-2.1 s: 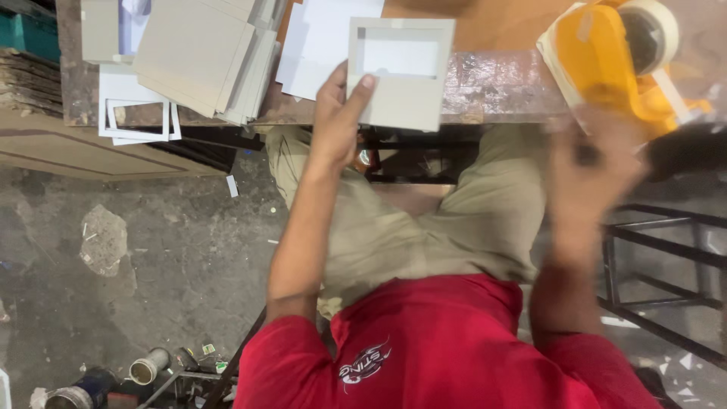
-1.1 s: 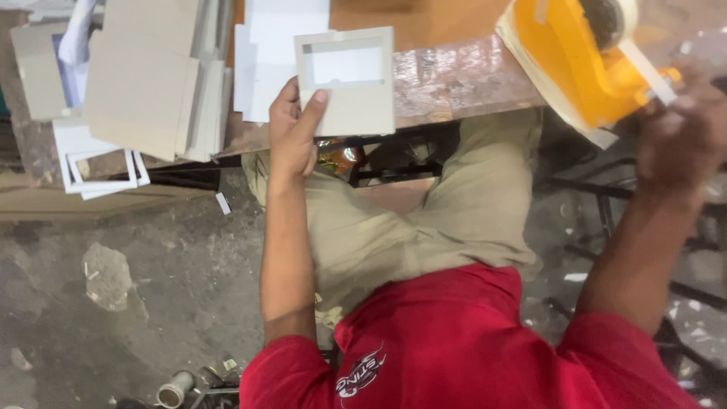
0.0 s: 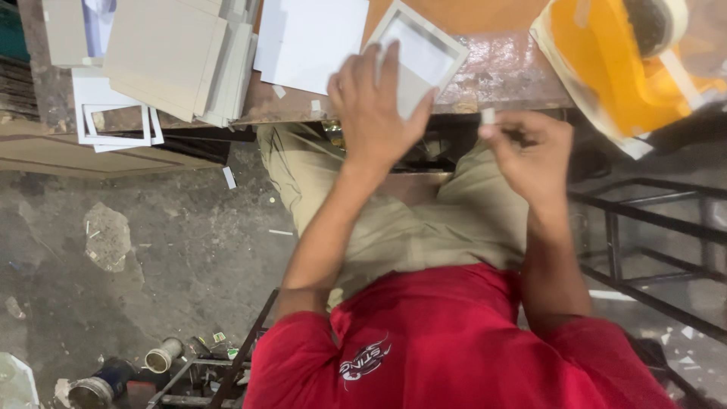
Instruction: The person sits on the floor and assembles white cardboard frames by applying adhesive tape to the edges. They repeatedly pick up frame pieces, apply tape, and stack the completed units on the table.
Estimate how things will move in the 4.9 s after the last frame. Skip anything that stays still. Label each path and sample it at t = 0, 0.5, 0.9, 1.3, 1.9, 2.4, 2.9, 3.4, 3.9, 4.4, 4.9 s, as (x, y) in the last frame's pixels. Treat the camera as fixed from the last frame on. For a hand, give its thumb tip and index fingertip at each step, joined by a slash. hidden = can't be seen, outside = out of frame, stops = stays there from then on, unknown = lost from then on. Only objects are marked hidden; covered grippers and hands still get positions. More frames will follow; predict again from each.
left hand: (428, 93)/(392, 44) (447, 137)/(440, 132) (442, 125)/(436, 115) (425, 105)/(367, 32) (432, 116)/(386, 34) (433, 110)/(390, 30) (434, 107)/(393, 34) (432, 102)/(394, 33) (434, 106)/(400, 42) (433, 106)/(397, 39) (435, 103)/(396, 38)
right hand: (483, 127)/(492, 119) (451, 146)/(472, 108) (455, 119)/(474, 107) (456, 88)/(482, 67) (441, 88)/(468, 71) (444, 85)/(470, 69) (445, 89)/(468, 70) (433, 84)/(463, 79) (441, 88)/(464, 81) (446, 89)/(468, 80) (445, 86)/(472, 81)

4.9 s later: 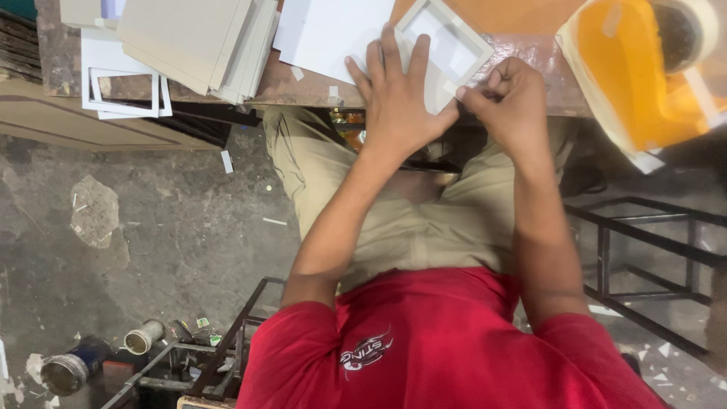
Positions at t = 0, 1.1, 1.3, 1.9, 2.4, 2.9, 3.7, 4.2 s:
folded cardboard box with window: (435, 55) (440, 111) (446, 116) (470, 145) (470, 146) (424, 123) outside outside
flat white cardboard blank with window: (331, 30) (331, 30) (331, 30) (331, 30) (331, 30) (331, 30) (331, 30) outside
left hand: (453, 105)/(421, 35) (444, 161)/(414, 111) (451, 167)/(416, 127) (464, 209)/(416, 126) (470, 209)/(440, 143) (409, 155)/(401, 135) (409, 25)/outside (378, 16)/outside
right hand: (464, 89)/(492, 87) (464, 156)/(465, 140) (465, 158)/(468, 138) (462, 168)/(478, 140) (504, 156)/(508, 139) (474, 161)/(452, 147) (429, 137)/(422, 145) (423, 140)/(420, 147)

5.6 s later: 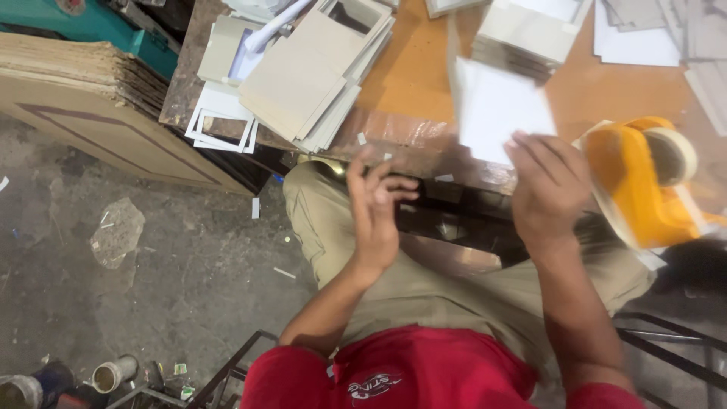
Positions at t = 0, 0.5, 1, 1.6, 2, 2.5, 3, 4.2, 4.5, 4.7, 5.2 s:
flat white cardboard blank with window: (500, 108) (446, 103) (449, 140) (436, 125) (444, 125) (446, 129) (446, 128) (447, 133) (449, 131) (449, 132) (464, 115)
left hand: (386, 186)/(369, 150) (488, 112)/(484, 92) (474, 101)/(469, 96) (468, 99)/(475, 93) (476, 96)/(477, 94) (472, 100)/(471, 100) (471, 100)/(469, 99) (467, 104)/(464, 104) (469, 102)/(466, 102) (469, 99)/(468, 99) (502, 129)/(509, 115)
right hand: (522, 158)/(512, 149) (467, 166)/(471, 158) (498, 129)/(518, 110) (502, 113)/(508, 112) (629, 159)/(641, 148) (690, 220)/(681, 226) (695, 242)/(689, 239) (691, 241)/(715, 227) (678, 228)/(713, 214) (691, 225)/(719, 222) (633, 213)/(701, 207)

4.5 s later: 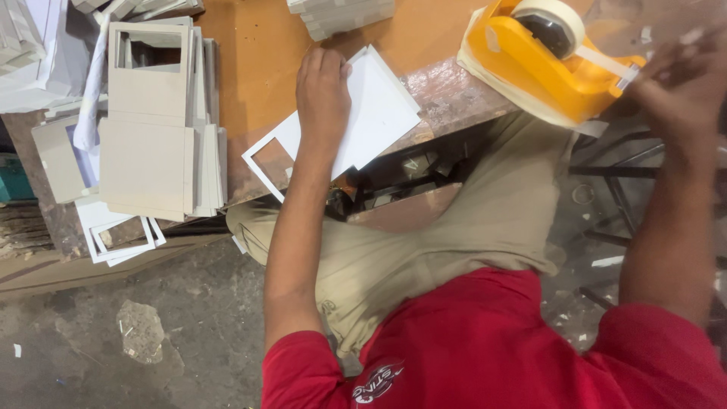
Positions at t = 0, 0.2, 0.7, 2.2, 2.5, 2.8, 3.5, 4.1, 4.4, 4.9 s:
flat white cardboard blank with window: (335, 125) (336, 127) (322, 130) (327, 139) (326, 140) (328, 139) (332, 138) (348, 151) (347, 151) (365, 162)
left hand: (345, 67)/(341, 70) (343, 65)/(341, 66) (382, 95)/(378, 81) (393, 129)/(393, 126) (393, 131)/(391, 128) (394, 133)/(393, 130) (391, 125)/(390, 122) (352, 87)/(354, 78) (355, 79)/(357, 68) (361, 81)/(364, 70)
right hand: (630, 75)/(663, 38) (643, 64)/(674, 43) (566, 104)/(631, 71) (438, 108)/(433, 39) (440, 108)/(440, 42) (435, 109)/(434, 52) (425, 110)/(438, 21) (387, 81)/(405, 28) (375, 79)/(387, 31) (372, 79)/(372, 42)

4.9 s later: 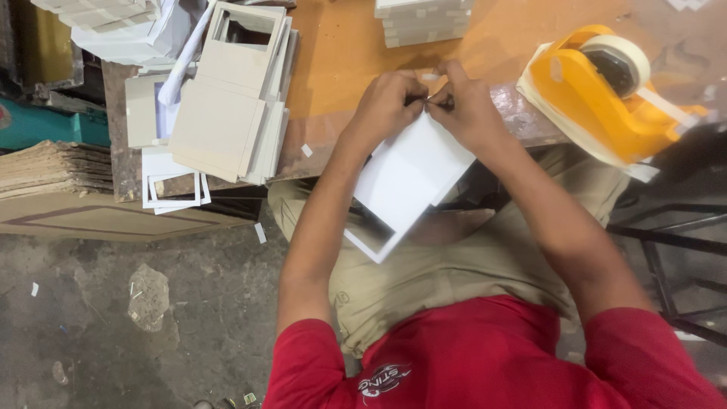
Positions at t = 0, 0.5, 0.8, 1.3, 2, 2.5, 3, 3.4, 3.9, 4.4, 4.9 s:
flat white cardboard blank with window: (407, 178) (410, 180) (414, 181) (418, 175) (420, 186) (423, 170) (430, 152) (412, 169) (401, 181) (420, 184) (439, 162)
left hand: (418, 104)/(423, 95) (405, 101)/(410, 93) (429, 105)/(427, 88) (448, 102)/(450, 89) (454, 102)/(454, 75) (429, 126)/(430, 121) (440, 159)/(437, 160) (442, 180)/(433, 182) (438, 198)/(435, 200) (387, 139)/(389, 134) (398, 97)/(398, 89)
right hand: (429, 104)/(437, 72) (491, 104)/(493, 103) (477, 117)/(482, 98) (450, 122)/(455, 101) (461, 95)/(463, 91) (492, 105)/(481, 113) (490, 155)/(482, 153) (486, 176)/(482, 174) (479, 191)/(478, 187) (467, 137)/(473, 120) (423, 100)/(424, 91)

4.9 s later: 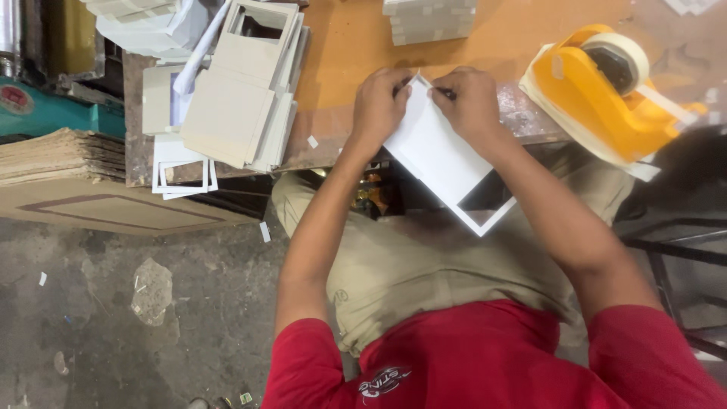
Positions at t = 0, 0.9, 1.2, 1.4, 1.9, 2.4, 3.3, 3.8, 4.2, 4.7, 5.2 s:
yellow tape dispenser: (608, 94) (608, 94) (608, 94) (608, 94) (608, 94) (608, 94) (608, 94) (608, 94) (614, 100) (594, 112) (590, 116)
left hand: (407, 88)/(408, 80) (410, 78)/(417, 68) (405, 82)/(414, 73) (406, 80)/(413, 73) stops
right hand: (432, 92)/(433, 83) (439, 98)/(439, 84) (665, 105)/(675, 100) (675, 113)/(673, 119) (703, 131)/(690, 141) (693, 154)/(710, 132) (720, 144)/(717, 133) (674, 116)/(667, 122) (693, 133)/(683, 129) (689, 147)/(681, 156) (709, 156)/(711, 150)

